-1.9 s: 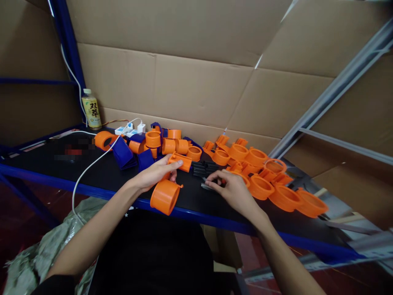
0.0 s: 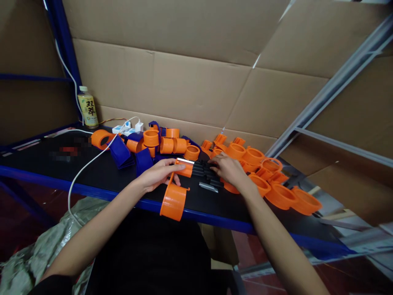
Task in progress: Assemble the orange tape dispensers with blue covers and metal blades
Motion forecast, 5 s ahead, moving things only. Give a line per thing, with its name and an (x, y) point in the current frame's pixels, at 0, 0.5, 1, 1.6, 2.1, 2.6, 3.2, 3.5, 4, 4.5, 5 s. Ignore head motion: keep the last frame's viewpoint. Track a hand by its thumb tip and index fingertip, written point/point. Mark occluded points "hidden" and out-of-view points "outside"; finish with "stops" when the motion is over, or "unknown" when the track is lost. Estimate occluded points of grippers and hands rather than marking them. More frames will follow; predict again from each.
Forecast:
orange tape dispenser body: (174, 193) (180, 193) (173, 189) (153, 170) (154, 169) (159, 176) (166, 184) (170, 185) (168, 187) (168, 189) (171, 184)
metal blade: (185, 161) (181, 159) (177, 154) hidden hidden hidden (175, 152) (176, 154) (172, 153) (173, 153) hidden
black roller: (212, 165) (189, 162) (177, 157) (154, 142) (154, 140) (163, 147) (175, 156) (176, 157) (172, 156) (173, 157) (177, 150)
small blue end cap: hidden hidden hidden hidden (177, 171) (176, 174) (186, 158) (183, 159) (180, 159) (180, 162) (185, 158)
left hand: (188, 165)/(186, 167) (188, 165)/(183, 164) (182, 159)/(181, 159) (153, 136)/(157, 140) (150, 135)/(157, 141) unknown
right hand: (213, 166)/(209, 163) (195, 167)/(195, 167) (189, 167)/(178, 162) (181, 164)/(177, 162) (178, 175)/(173, 168) (174, 182)/(171, 172) (185, 154)/(181, 154) (181, 163)/(178, 153) (178, 166)/(179, 152) (180, 169)/(179, 154) (181, 161)/(181, 148)

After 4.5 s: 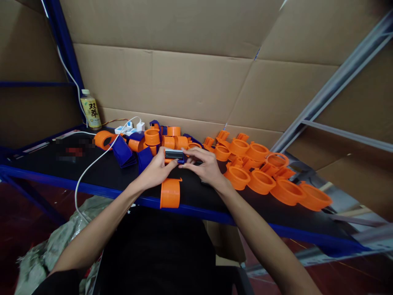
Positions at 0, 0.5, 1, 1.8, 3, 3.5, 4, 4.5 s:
orange tape dispenser body: (170, 186) (173, 181) (142, 164) (141, 153) (164, 158) (175, 159) stops
black roller: (174, 155) (178, 148) (133, 124) hidden hidden hidden hidden hidden
small blue end cap: (182, 160) (186, 155) (147, 131) hidden hidden hidden hidden hidden
blue dispenser cover: hidden hidden hidden (149, 163) (169, 139) (173, 141) (173, 143) (170, 145)
left hand: (180, 160)/(174, 154) (171, 151)/(173, 148) (123, 123)/(133, 126) (126, 117)/(145, 121) (144, 130)/(152, 123) (162, 138)/(158, 129) (164, 140)/(159, 132) (171, 148)/(161, 131)
right hand: (181, 166)/(180, 151) (182, 158)/(182, 146) (165, 157)/(162, 159) (155, 155)/(155, 150) (172, 139)/(172, 129) (176, 146)/(172, 134) (175, 149)/(173, 137) (175, 151)/(173, 137)

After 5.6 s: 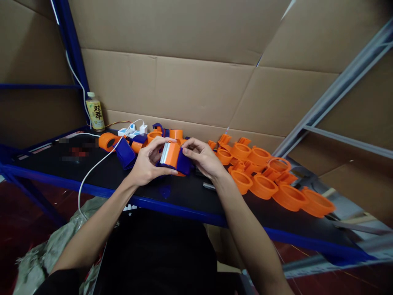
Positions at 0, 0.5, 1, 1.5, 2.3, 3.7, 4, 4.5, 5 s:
orange tape dispenser body: (175, 161) (172, 153) (212, 134) (208, 149) (210, 154) stops
orange tape dispenser body: (223, 155) (223, 155) (223, 155) (223, 155) (223, 152) (175, 164) (165, 165) (165, 174) (177, 194)
metal blade: hidden hidden hidden hidden hidden hidden hidden (207, 186) (206, 167)
blue dispenser cover: (183, 162) (174, 144) (212, 120) (202, 142) stops
left hand: (181, 175)/(176, 141) (168, 145)/(154, 127) (160, 137)/(160, 131) (168, 145)/(174, 143) (173, 150)/(179, 147) (168, 140)/(172, 139) (168, 140)/(168, 140) (177, 148)/(175, 149) (192, 169)/(191, 166)
right hand: (183, 149)/(186, 149) (173, 156)/(175, 135) (209, 137)/(215, 124) (204, 148)/(209, 143) (222, 157)/(222, 154) (190, 173)/(186, 172) (208, 180)/(205, 178) (212, 184)/(210, 186) (205, 168)/(202, 167)

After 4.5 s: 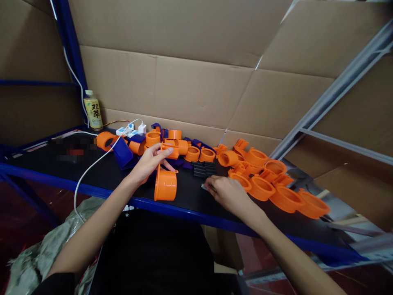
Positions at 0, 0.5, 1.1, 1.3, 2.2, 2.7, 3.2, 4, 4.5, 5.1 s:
orange tape dispenser body: (165, 177) (174, 197) (178, 207) (179, 201) (177, 195) (175, 195) (179, 196) (171, 186) (150, 173) (164, 191)
metal blade: (205, 187) (204, 168) (188, 170) (190, 168) (185, 162) (185, 162) (185, 162) (176, 152) hidden hidden
black roller: hidden hidden hidden hidden hidden hidden (202, 158) (179, 156) (155, 142) (177, 160)
small blue end cap: hidden hidden hidden hidden hidden hidden hidden hidden (174, 196) (199, 165)
left hand: (175, 149)/(173, 150) (190, 170)/(189, 167) (196, 178)/(194, 174) (192, 171)/(191, 170) (187, 166)/(185, 165) (188, 168)/(186, 165) (189, 169)/(186, 166) (177, 154)/(176, 154) (156, 135)/(160, 139) (179, 153)/(181, 155)
right hand: (210, 185)/(208, 187) (203, 169)/(200, 168) (192, 169)/(191, 168) (205, 163)/(201, 162) (224, 186)/(219, 180) (215, 163)/(213, 160) (203, 163)/(205, 157) (194, 172)/(186, 164) (171, 200)/(167, 194) (197, 168)/(200, 157)

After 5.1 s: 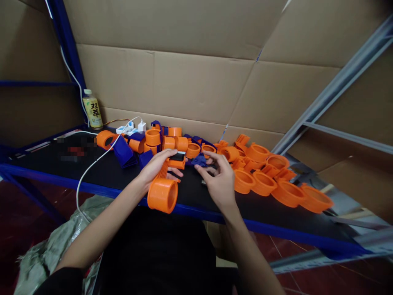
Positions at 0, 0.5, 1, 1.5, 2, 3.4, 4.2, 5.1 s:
orange tape dispenser body: (163, 187) (168, 189) (171, 194) (168, 194) (176, 196) (180, 198) (178, 200) (188, 201)
black roller: (177, 157) (179, 158) (182, 163) (182, 162) (184, 161) (187, 164) (185, 163) (189, 163)
small blue end cap: (200, 161) (193, 163) (192, 165) (188, 166) (194, 166) (198, 171) (194, 169) (199, 172)
left hand: (179, 150)/(181, 152) (180, 150)/(185, 155) (184, 155)/(186, 158) (185, 157)/(185, 159) (192, 164)/(190, 158) (189, 158)/(189, 158) (192, 168)/(190, 160) (196, 174)/(195, 158)
right hand: (197, 164)/(200, 153) (197, 163)/(196, 150) (192, 169)/(191, 158) (191, 172)/(189, 161) (197, 175)/(197, 163) (199, 174)/(194, 157) (200, 175)/(196, 161) (205, 175)/(201, 160)

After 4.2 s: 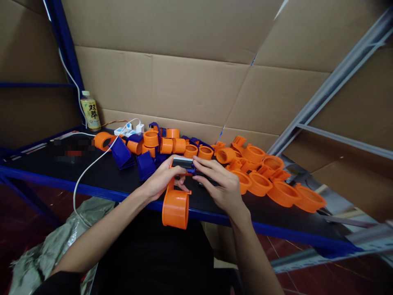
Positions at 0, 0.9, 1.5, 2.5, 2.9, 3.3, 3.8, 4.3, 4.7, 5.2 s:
orange tape dispenser body: (176, 201) (185, 202) (182, 180) (162, 174) (171, 175) (182, 167) (186, 173) (188, 176) (182, 187) (185, 191)
metal blade: (182, 159) (186, 158) hidden hidden hidden hidden hidden hidden (172, 155) (175, 168)
black roller: (182, 164) (186, 164) (173, 147) hidden hidden hidden hidden hidden hidden hidden
small blue end cap: (192, 170) (196, 173) (182, 152) (163, 143) (157, 140) hidden hidden hidden hidden hidden
blue dispenser cover: (146, 166) (146, 166) hidden hidden hidden (189, 148) (187, 154) (190, 158) (191, 179) (194, 191)
left hand: (189, 170)/(188, 161) (193, 175)/(193, 159) (176, 155)/(177, 149) (158, 137)/(169, 134) (159, 136)/(175, 140) (168, 144)/(171, 142) (173, 146)/(174, 145) (178, 151)/(175, 148) (184, 175)/(182, 153) (188, 198)/(190, 161)
right hand: (197, 176)/(193, 162) (202, 176)/(198, 161) (187, 186)/(184, 166) unknown

